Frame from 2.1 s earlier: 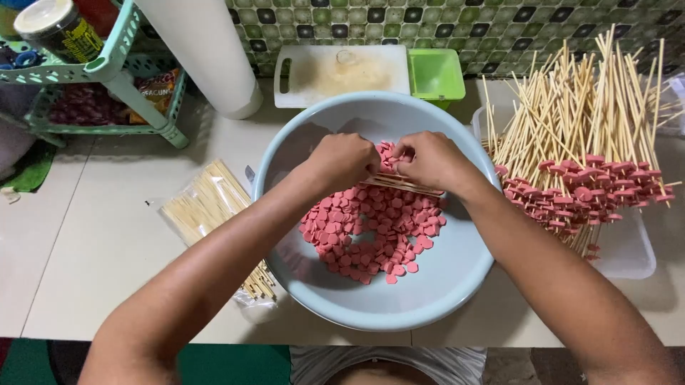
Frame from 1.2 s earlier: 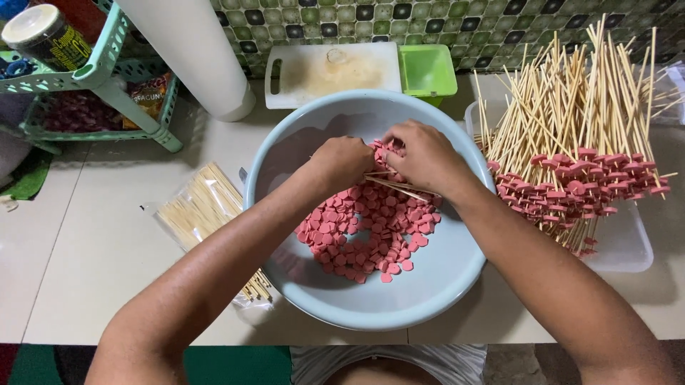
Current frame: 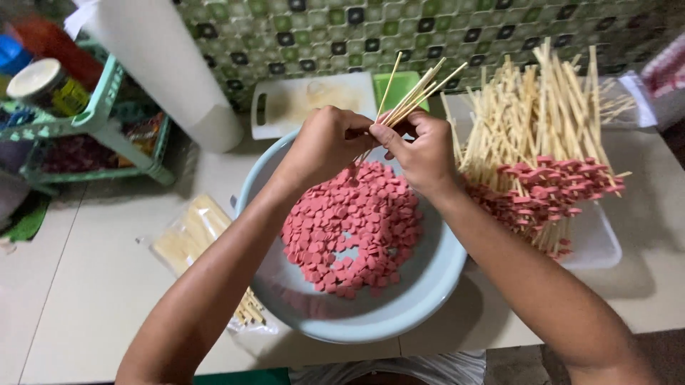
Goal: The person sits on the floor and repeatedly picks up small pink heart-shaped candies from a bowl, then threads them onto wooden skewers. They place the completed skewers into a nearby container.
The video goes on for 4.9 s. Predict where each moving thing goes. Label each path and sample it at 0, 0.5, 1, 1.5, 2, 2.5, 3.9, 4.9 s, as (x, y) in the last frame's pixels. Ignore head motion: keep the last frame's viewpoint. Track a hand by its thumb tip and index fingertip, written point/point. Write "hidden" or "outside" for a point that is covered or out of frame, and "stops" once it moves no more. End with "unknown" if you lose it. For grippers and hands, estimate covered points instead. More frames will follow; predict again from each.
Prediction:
small bunch of skewers with pink candies: (398, 112) (599, 70) (617, 60) (572, 71) (554, 101) (553, 110) hidden hidden
left hand: (379, 144)/(382, 144) (586, 100)/(569, 110) (615, 88)/(592, 104) (568, 102)/(567, 98) (532, 105)/(538, 101) (537, 111)/(536, 117) (372, 180)/(379, 162) (200, 332)/(185, 318)
right hand: (373, 124)/(378, 119) (572, 70)/(581, 70) (602, 56)/(603, 78) (566, 77)/(565, 85) (567, 92)/(554, 76) (571, 105)/(563, 78) (394, 193)/(383, 158) (214, 341)/(203, 326)

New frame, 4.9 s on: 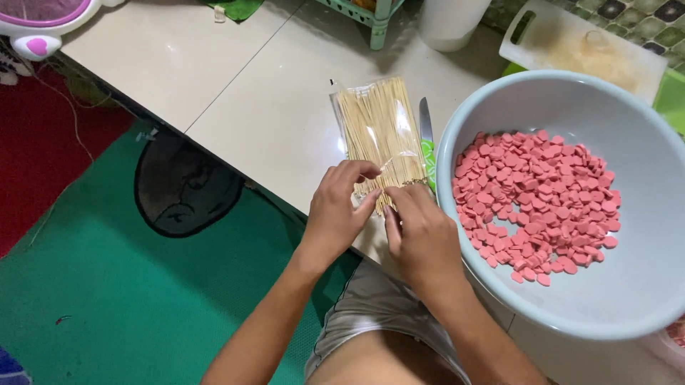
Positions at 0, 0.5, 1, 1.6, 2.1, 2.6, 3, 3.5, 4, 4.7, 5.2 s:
bundle of bare wooden skewers: hidden hidden (364, 144) (363, 140) (367, 150) (376, 162) (384, 172) (392, 179) (405, 195) (419, 247) (451, 252)
left hand: (378, 192)/(379, 173) (367, 185)/(360, 174) (365, 179)/(355, 172) (367, 183)/(358, 176) (369, 185)/(364, 178) (369, 193)/(359, 179) (383, 193)/(390, 191) (407, 188)/(410, 215) (419, 202)/(422, 203) (444, 273)/(444, 274) (500, 311)/(497, 303)
right hand: (387, 209)/(386, 190) (376, 187)/(390, 187) (375, 179)/(389, 180) (383, 180)/(389, 180) (387, 189)/(390, 189) (398, 204)/(396, 207) (403, 211)/(399, 217) (400, 220)/(401, 225) (415, 242)/(418, 218) (444, 305)/(431, 306) (498, 301)/(475, 319)

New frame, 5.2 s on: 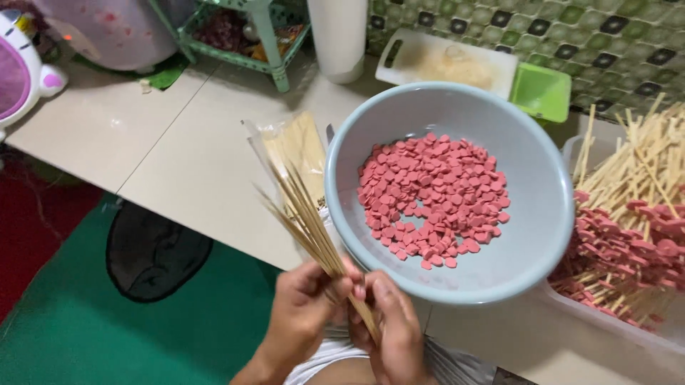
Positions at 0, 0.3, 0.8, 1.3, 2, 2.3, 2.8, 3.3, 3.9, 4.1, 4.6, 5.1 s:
bundle of bare wooden skewers: (319, 244) (419, 119) (495, 137) (483, 160) (450, 136) (497, 141) (536, 120) (525, 129) (502, 134) (494, 140) (483, 144) (480, 145)
left hand: (349, 283)/(355, 277) (442, 168)/(453, 162) (502, 177)/(502, 184) (515, 187)/(505, 193) (516, 141)/(499, 178) (517, 180)/(504, 206) (513, 178)/(488, 183) (486, 214)/(473, 194) (423, 171)/(433, 174) (427, 174)/(436, 176) (428, 170)/(431, 174) (415, 171)/(415, 181)
right hand: (377, 280)/(363, 302) (472, 182)/(444, 193) (500, 181)/(477, 186) (481, 187)/(462, 170) (487, 182)/(465, 169) (479, 189)/(463, 178) (511, 128)/(485, 120) (507, 129)/(479, 141) (489, 132)/(486, 141) (484, 138)/(481, 145) (473, 151)/(471, 148) (470, 149)/(467, 151)

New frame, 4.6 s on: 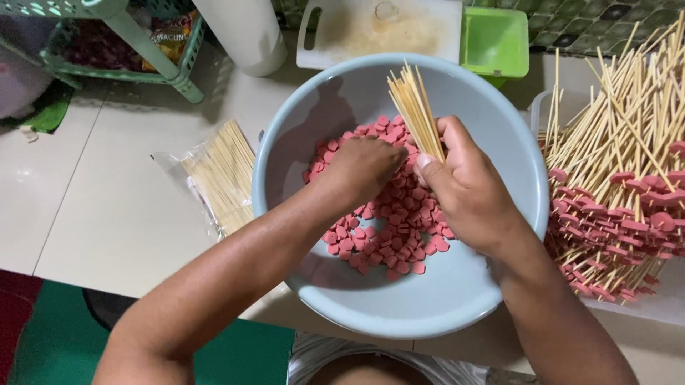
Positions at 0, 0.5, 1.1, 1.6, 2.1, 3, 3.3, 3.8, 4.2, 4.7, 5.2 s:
bundle of bare wooden skewers: (430, 144) (427, 147) (443, 147) (449, 148) (455, 148) (457, 150) (457, 150) (458, 150) (457, 150) (460, 150) (437, 154)
small pink candy piece: hidden hidden hidden (390, 72) (395, 72) (398, 73) (400, 74) (406, 77) (406, 78) (411, 86) (391, 123)
left hand: (381, 164)/(385, 169) (368, 168)/(369, 180) (395, 127)/(396, 122) (393, 83)/(392, 68) (397, 86)/(395, 69) (400, 87)/(398, 72) (400, 92)/(398, 71) (404, 92)/(402, 77) (404, 92)/(403, 83) (408, 103)/(406, 84) (362, 148)/(375, 135)
right hand: (419, 156)/(416, 151) (416, 155)/(413, 156) (425, 147)/(415, 134) (426, 150)/(422, 119) (430, 143)/(430, 100) (433, 141)/(428, 136) (433, 141)/(427, 135) (434, 140)/(428, 134) (433, 141)/(424, 131) (435, 140)/(429, 131) (425, 152)/(417, 149)

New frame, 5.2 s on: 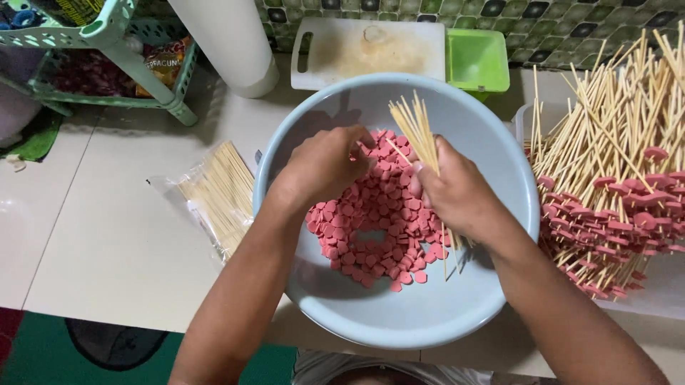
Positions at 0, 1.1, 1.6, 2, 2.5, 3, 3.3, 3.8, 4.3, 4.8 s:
bundle of bare wooden skewers: (430, 166) (453, 145) (480, 118) (529, 109) (530, 107) (503, 120) (503, 121) (488, 118) (440, 183) (445, 154)
left hand: (358, 162)/(369, 150) (387, 211)/(387, 206) (395, 198)/(415, 176) (418, 222)/(413, 218) (425, 229)/(399, 181) (412, 239)/(433, 169) (408, 245)/(435, 174) (412, 228)/(413, 166) (313, 123)/(320, 99) (308, 126)/(303, 106)
right hand: (420, 164)/(411, 161) (445, 134)/(438, 129) (474, 112)/(464, 103) (522, 97)/(515, 88) (523, 95)/(519, 91) (503, 99)/(500, 92) (501, 99)/(499, 93) (467, 107)/(460, 102) (420, 196)/(422, 191) (420, 161)/(429, 157)

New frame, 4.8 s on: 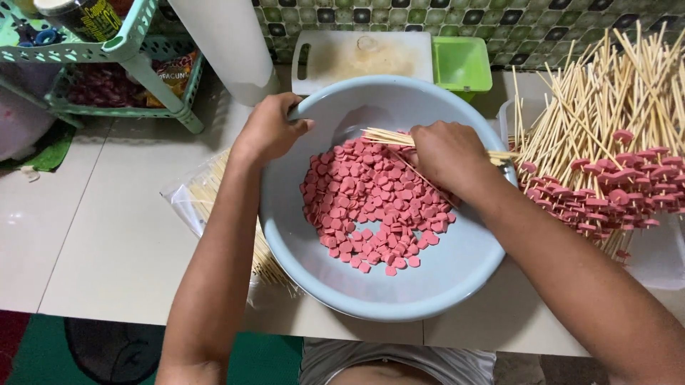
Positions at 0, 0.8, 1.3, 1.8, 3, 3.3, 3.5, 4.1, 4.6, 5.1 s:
large light blue bowl of pink candies: (387, 198) (375, 178) (382, 164) (373, 171) (379, 247) (384, 229) (385, 226) (392, 177) (391, 174) (385, 172)
bundle of bare wooden skewers: (439, 147) (447, 142) (465, 152) (457, 165) (499, 319) (502, 283) (513, 298) (525, 298) (520, 280) (503, 274)
small pink candy piece: hidden hidden hidden hidden hidden (457, 223) (461, 236) (492, 222) (500, 210) (481, 210)
left hand: (312, 125)/(307, 107) (288, 101)/(288, 89) (276, 113)/(266, 101) (275, 107)/(274, 95) (272, 310)/(256, 273) (308, 304)/(272, 260) (315, 315)/(274, 266) (306, 314)/(264, 275) (307, 296)/(276, 268) (306, 292)/(279, 267)
right hand: (416, 154)/(424, 150) (439, 158)/(443, 150) (448, 167)/(468, 161) (457, 176)/(456, 168) (519, 350)/(497, 301) (502, 301)/(501, 282) (509, 314)/(505, 299) (497, 299)/(489, 300) (492, 282)/(485, 282) (481, 279)/(474, 280)

